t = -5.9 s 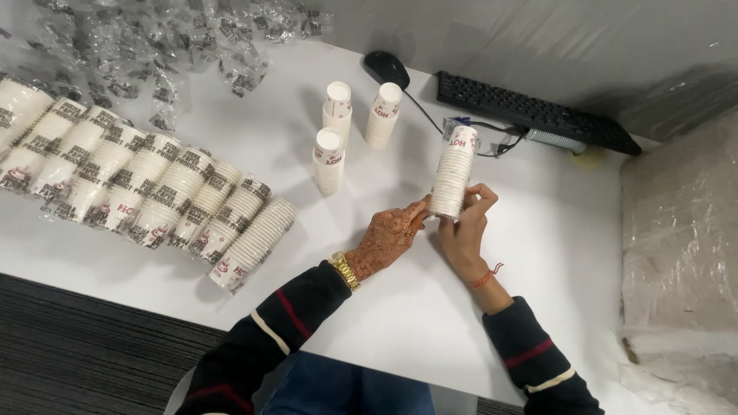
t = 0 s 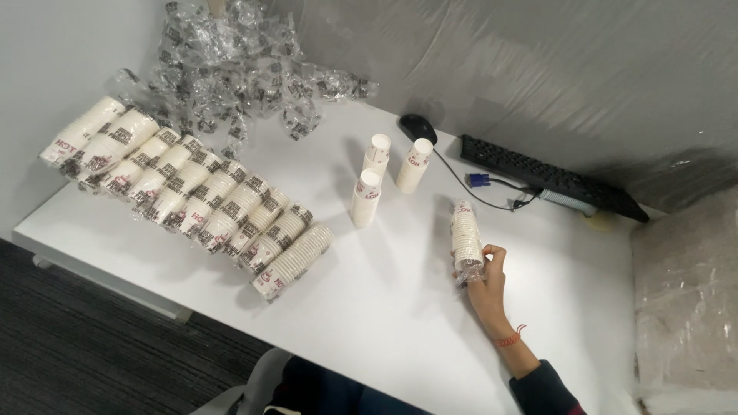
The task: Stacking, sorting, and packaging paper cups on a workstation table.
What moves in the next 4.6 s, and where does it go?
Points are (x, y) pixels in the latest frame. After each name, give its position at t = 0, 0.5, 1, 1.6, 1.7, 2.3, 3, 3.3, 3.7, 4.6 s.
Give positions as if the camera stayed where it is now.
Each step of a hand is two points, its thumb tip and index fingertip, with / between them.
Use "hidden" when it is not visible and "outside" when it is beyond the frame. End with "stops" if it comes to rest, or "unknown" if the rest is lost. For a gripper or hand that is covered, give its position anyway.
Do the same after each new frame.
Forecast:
paper cup stack in clear wrap: (466, 241) (463, 244) (460, 252) (458, 244) (460, 244) (454, 246) (448, 248) (443, 244) (455, 246) (454, 251)
right hand: (470, 264)/(480, 255) (465, 265)/(478, 258) (459, 271)/(477, 266) (464, 279)/(476, 269) (460, 274)/(477, 269) (470, 281)/(482, 272) (466, 289)/(473, 274) (458, 285)/(463, 270) (439, 290)/(457, 269) (440, 288)/(468, 264)

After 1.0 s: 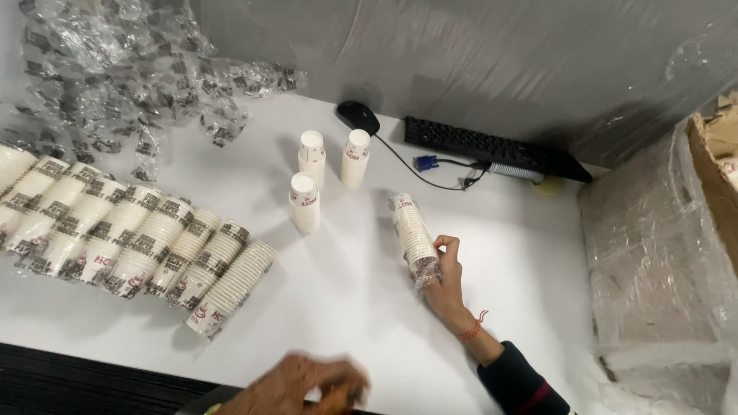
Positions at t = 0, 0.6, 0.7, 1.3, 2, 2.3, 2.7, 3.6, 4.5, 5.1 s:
paper cup stack in clear wrap: (414, 237) (411, 230) (413, 230) (407, 233) (402, 236) (397, 233) (409, 234) (408, 239) (415, 240) (425, 269)
left hand: (365, 352)/(368, 352) (417, 285)/(412, 235) (415, 290)/(414, 240) (425, 295)/(424, 281) (415, 284)/(414, 233) (401, 274)/(403, 236) (397, 270)/(407, 241) (393, 272)/(394, 253) (409, 281)/(406, 257) (411, 287)/(420, 265)
right hand: (416, 258)/(433, 249) (423, 263)/(434, 251) (418, 259)/(434, 251) (429, 264)/(439, 254) (426, 274)/(431, 258) (417, 271)/(421, 256) (399, 281)/(414, 256) (400, 279)/(423, 249) (424, 271)/(428, 239) (458, 259)/(427, 248)

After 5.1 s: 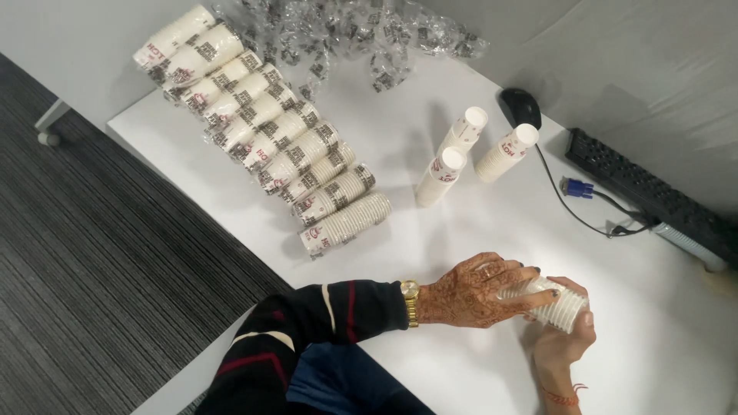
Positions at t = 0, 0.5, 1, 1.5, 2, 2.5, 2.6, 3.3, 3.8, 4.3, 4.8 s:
paper cup stack in clear wrap: (544, 302) (252, 52) (239, 68) stops
clear plastic sleeve with black print: hidden hidden hidden (386, 21) (498, 1) (615, 245) (610, 249) (588, 313) (538, 226) (494, 141) (491, 137)
left hand: (524, 312)/(552, 296) (271, 74)/(254, 31) (350, 101)/(340, 64) (376, 70)/(381, 41) (442, 36)/(448, 5) (529, 271)/(537, 263) (521, 285)/(534, 277) (507, 280)/(516, 270) (478, 216)/(483, 207) (434, 171)/(440, 148) (451, 195)/(442, 162)
right hand: (590, 312)/(553, 282) (543, 283)/(529, 284) (537, 281)/(525, 282) (532, 282)/(518, 284) (532, 284)/(519, 286) (522, 297)/(593, 284) (527, 292)/(589, 281) (516, 295)/(528, 285) (474, 224)/(480, 217) (458, 184)/(466, 180) (462, 201)/(465, 195)

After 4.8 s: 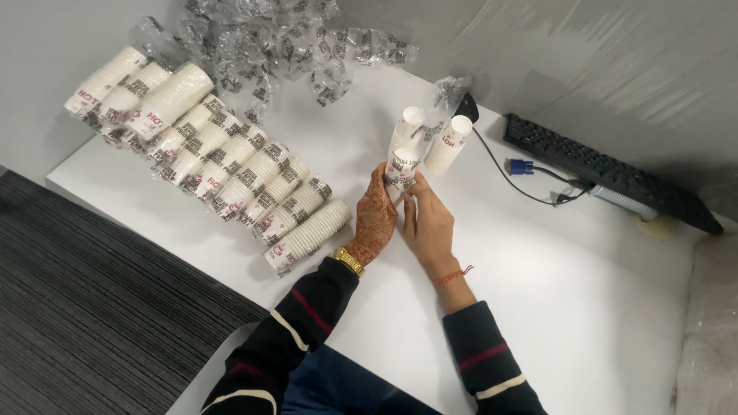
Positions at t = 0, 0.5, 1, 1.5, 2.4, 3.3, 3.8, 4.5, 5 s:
white paper cup stack: (399, 175) (462, 214) (471, 233) (473, 245) (476, 250) (479, 240) (484, 237) stops
clear plastic sleeve with black print: (424, 133) (490, 194) (486, 224) (482, 240) (484, 246) (482, 240) (486, 237) stops
left hand: (401, 193)/(386, 164) (429, 236)/(441, 206) (435, 250)/(454, 219) (437, 246)/(457, 215) (464, 272)/(467, 238) (473, 258)/(471, 236) (477, 273)/(480, 236) (470, 303)/(475, 301) (471, 284)/(489, 271)
right hand: (409, 197)/(410, 190) (459, 245)/(463, 238) (458, 261)/(482, 248) (455, 264)/(466, 247) (465, 262)/(474, 238) (454, 278)/(485, 233) (466, 269)/(509, 236) (496, 267)/(527, 253) (489, 266)/(509, 254)

